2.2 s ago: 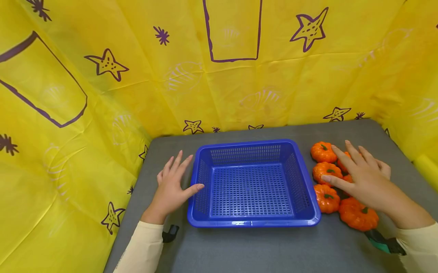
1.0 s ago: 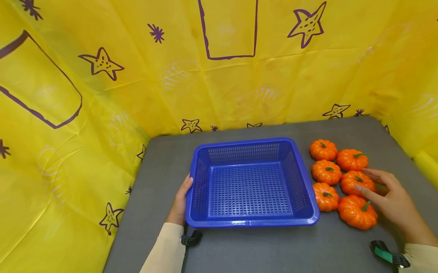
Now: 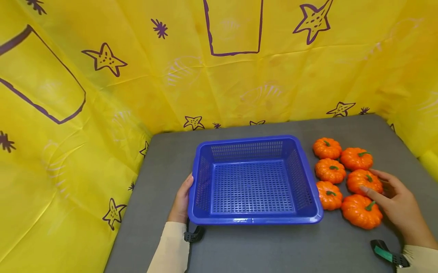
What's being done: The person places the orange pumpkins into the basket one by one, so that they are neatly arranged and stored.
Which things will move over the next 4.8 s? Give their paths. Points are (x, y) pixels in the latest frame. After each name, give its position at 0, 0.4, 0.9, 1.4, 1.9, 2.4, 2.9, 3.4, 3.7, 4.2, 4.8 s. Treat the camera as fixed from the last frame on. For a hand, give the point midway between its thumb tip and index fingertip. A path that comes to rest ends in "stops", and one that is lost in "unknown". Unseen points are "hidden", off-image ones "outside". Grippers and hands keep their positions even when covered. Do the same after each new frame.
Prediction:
small orange pumpkin: (364, 183) (367, 182) (369, 178) (359, 172) (330, 172) (310, 170) (289, 170) (275, 171) (270, 169) (256, 166) (240, 163)
right hand: (366, 179) (370, 177) (375, 174) (365, 171) (334, 172) (313, 169) (289, 170) (274, 172) (269, 170) (253, 167) (236, 162)

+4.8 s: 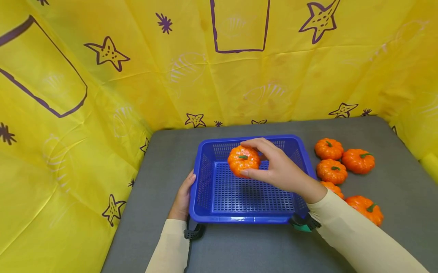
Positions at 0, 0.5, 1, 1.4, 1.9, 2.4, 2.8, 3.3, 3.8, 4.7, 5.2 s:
small orange pumpkin: (244, 162) (234, 159) (223, 156) (220, 157) (225, 159) (226, 166) (226, 168) (225, 168) stops
right hand: (239, 161) (228, 158) (217, 155) (214, 156) (219, 158) (220, 164) (222, 167) (222, 166) (221, 163) (224, 150) (227, 148)

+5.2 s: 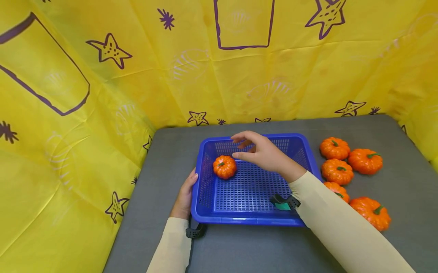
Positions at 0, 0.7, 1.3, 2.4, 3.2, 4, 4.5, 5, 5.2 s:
right hand: (230, 147) (246, 147) (266, 151) (305, 160) (353, 175) (361, 192) (360, 199) (359, 205) (360, 206)

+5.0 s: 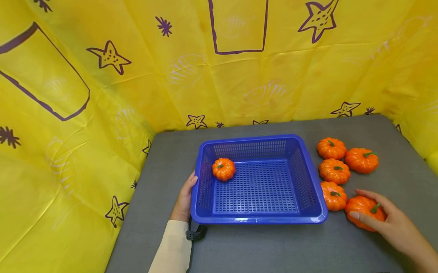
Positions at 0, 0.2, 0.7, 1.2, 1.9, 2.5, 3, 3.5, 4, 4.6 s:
larger orange pumpkin: (365, 213) (365, 213) (369, 209) (368, 203) (361, 199) (357, 199) (349, 197) (339, 194) (330, 190) (319, 186)
right hand: (356, 203) (356, 205) (360, 201) (361, 196) (356, 192) (353, 191) (347, 192) (337, 191) (329, 188) (317, 185)

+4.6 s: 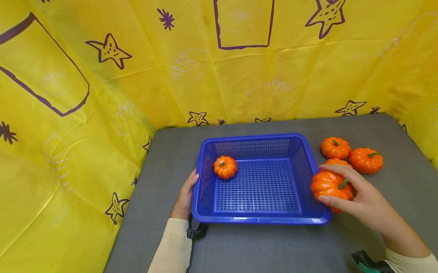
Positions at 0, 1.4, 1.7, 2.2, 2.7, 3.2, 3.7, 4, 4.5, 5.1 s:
larger orange pumpkin: (332, 188) (301, 185) (293, 187) (277, 193) (271, 197) (264, 197) (252, 196) (241, 196) (224, 192) (221, 197)
right hand: (322, 185) (289, 184) (280, 187) (264, 194) (258, 200) (255, 200) (243, 198) (233, 199) (216, 194) (212, 199)

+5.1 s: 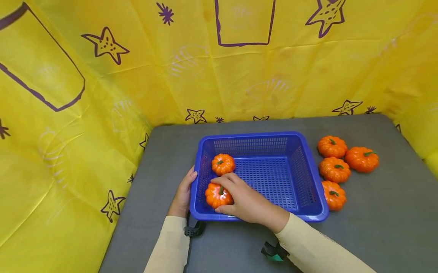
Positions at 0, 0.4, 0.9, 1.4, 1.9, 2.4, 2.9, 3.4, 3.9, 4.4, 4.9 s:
right hand: (210, 197) (210, 199) (212, 198) (213, 197) (215, 190) (218, 184) (224, 179) (240, 171) (255, 170) (276, 165) (297, 161)

